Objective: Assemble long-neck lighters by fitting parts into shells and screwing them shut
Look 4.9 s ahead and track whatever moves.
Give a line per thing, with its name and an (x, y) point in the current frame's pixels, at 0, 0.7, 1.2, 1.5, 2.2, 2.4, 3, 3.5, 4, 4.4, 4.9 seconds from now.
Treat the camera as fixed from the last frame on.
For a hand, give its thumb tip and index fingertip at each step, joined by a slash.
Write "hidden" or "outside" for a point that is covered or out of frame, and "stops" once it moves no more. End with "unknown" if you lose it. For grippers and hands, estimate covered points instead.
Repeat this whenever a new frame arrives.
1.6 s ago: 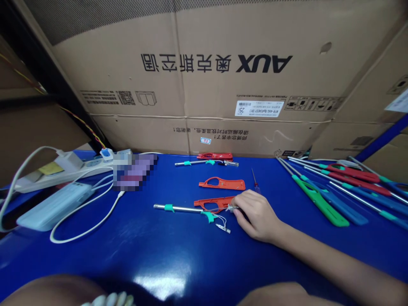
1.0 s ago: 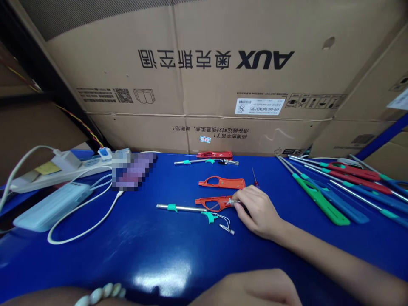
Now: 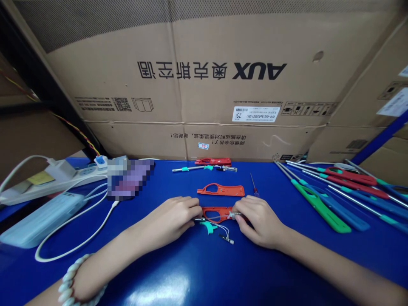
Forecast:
metal lighter neck tube with wires: (196, 219) (195, 204) (194, 208) (194, 209) (195, 208) (195, 209) (195, 210) (195, 212) (182, 210) stops
small clear gas tank: (235, 216) (234, 198) (233, 201) (233, 206) (235, 211) (235, 212) (235, 213) (235, 216) (234, 216) hidden hidden
left hand: (193, 219)/(197, 222) (191, 204)/(200, 204) (191, 204)/(205, 207) (191, 203)/(203, 209) (194, 207)/(203, 209) (194, 206)/(204, 210) (197, 208)/(201, 212) (196, 210)/(200, 218) (211, 210)/(215, 212) (211, 208)/(215, 214) (209, 210)/(212, 216)
right hand: (237, 215)/(237, 221) (237, 200)/(233, 202) (233, 202)/(232, 203) (232, 206)/(235, 209) (233, 210)/(236, 213) (233, 211)/(235, 214) (232, 213)/(236, 216) (234, 216)/(237, 218) (237, 216)/(233, 216) (234, 218)/(225, 218) (233, 219)/(227, 219)

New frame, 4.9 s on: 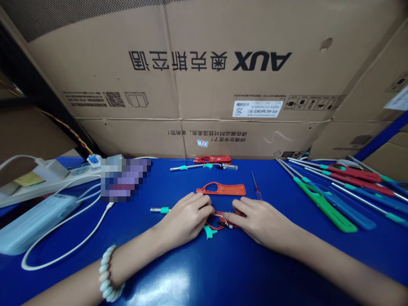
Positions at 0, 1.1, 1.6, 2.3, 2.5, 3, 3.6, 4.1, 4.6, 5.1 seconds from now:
metal lighter neck tube with wires: (179, 212) (180, 212) (175, 220) (177, 216) (177, 217) (177, 218) (176, 219) stops
left hand: (209, 211)/(212, 217) (206, 214)/(212, 216) (211, 219)/(216, 223) (216, 228)/(220, 214) (216, 228)/(220, 215) (217, 228)/(220, 218) (216, 231)/(218, 218) (217, 230)/(216, 221) (217, 230)/(217, 222) (217, 234)/(216, 226)
right hand: (234, 220)/(228, 220) (234, 220)/(227, 219) (235, 220)/(223, 220) (240, 216)/(239, 217) (240, 217)/(240, 218) (235, 221)/(236, 225) stops

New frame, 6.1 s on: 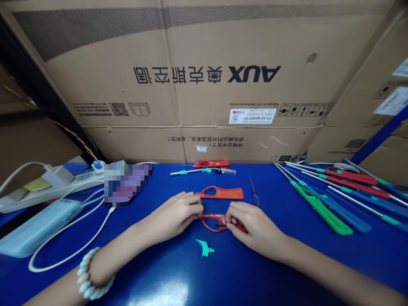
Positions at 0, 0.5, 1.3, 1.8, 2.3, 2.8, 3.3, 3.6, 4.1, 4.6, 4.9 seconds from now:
metal lighter neck tube with wires: (199, 217) (176, 216) (176, 216) (176, 216) (176, 216) (178, 216) (180, 213) stops
green plastic trigger: (205, 247) (205, 248) (213, 223) (213, 223) (217, 222) stops
left hand: (200, 213)/(199, 221) (205, 253)/(211, 251) (212, 221)/(212, 222) (213, 222)/(214, 222) (217, 220)/(217, 222) (215, 217)/(220, 219) (213, 213)/(220, 215) (211, 211)/(218, 214) (212, 210)/(217, 216) (212, 213)/(215, 220) (218, 224)/(219, 218)

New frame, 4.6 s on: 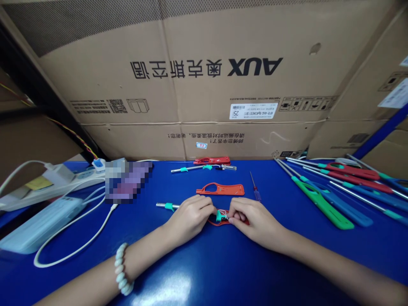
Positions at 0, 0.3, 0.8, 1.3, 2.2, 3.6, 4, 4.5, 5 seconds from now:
metal lighter neck tube with wires: (181, 208) (181, 208) (181, 208) (181, 208) (182, 208) (179, 217) (191, 216) stops
left hand: (213, 209)/(216, 216) (219, 220)/(220, 214) (219, 217)/(220, 214) (218, 216)/(220, 213) (219, 216)/(220, 214) (216, 224)/(220, 220) (199, 195)/(207, 190) (196, 196)/(202, 193) (197, 194)/(202, 194)
right hand: (233, 218)/(234, 223) (233, 218)/(235, 224) (231, 218)/(234, 222) (231, 216)/(233, 225) (234, 216)/(233, 223) (241, 192)/(232, 182) (242, 192)/(232, 183) (245, 188)/(230, 184) (247, 188)/(237, 189)

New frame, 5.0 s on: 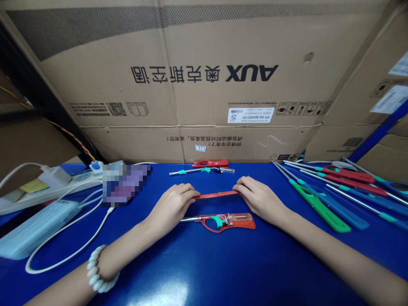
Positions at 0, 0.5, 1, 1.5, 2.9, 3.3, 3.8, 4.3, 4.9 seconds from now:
red lighter shell half (base): (229, 222) (229, 222) (226, 225) (226, 226) (218, 212) (218, 210) (217, 216) (218, 221) (219, 218)
red lighter shell half (cover): (218, 195) (225, 202) (225, 220) (224, 221) (218, 217) (217, 216) (217, 221) (218, 226) (219, 223)
metal lighter neck tube with wires: (187, 219) (187, 219) (186, 218) (187, 218) (168, 215) (164, 211) (162, 217) (164, 218) (169, 216)
left hand: (195, 197)/(200, 197) (198, 202)/(206, 200) (199, 217)/(203, 218) (197, 219)/(201, 219) (199, 215)/(199, 220) (202, 209)/(199, 215) (203, 218)/(199, 223) (209, 216)/(202, 223) (209, 215)/(205, 219)
right hand: (245, 191)/(235, 192) (238, 207)/(235, 200) (236, 225)/(238, 218) (234, 230)/(236, 219) (229, 218)/(231, 219) (231, 222)/(232, 218) (228, 224)/(233, 224) stops

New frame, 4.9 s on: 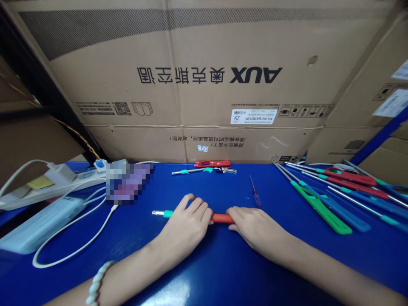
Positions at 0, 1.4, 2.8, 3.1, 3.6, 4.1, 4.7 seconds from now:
red lighter shell half (base): (221, 218) (220, 218) (217, 219) (219, 225) stops
metal lighter neck tube with wires: (172, 214) (172, 212) (154, 223) (157, 217) (154, 223) (153, 228) (153, 228)
tiny screw: (247, 198) (247, 198) (247, 198) (238, 204) hidden hidden hidden
left hand: (211, 215)/(207, 218) (207, 216)/(203, 220) (211, 225)/(214, 223) (213, 228)/(215, 228) (216, 227)/(215, 229) (216, 230)/(216, 231) (218, 231)/(215, 231)
right hand: (230, 226)/(233, 224) (230, 224)/(232, 222) (252, 194)/(251, 198) (239, 200)/(240, 206) (233, 218)/(234, 222) (232, 224)/(233, 229) (235, 218)/(232, 222)

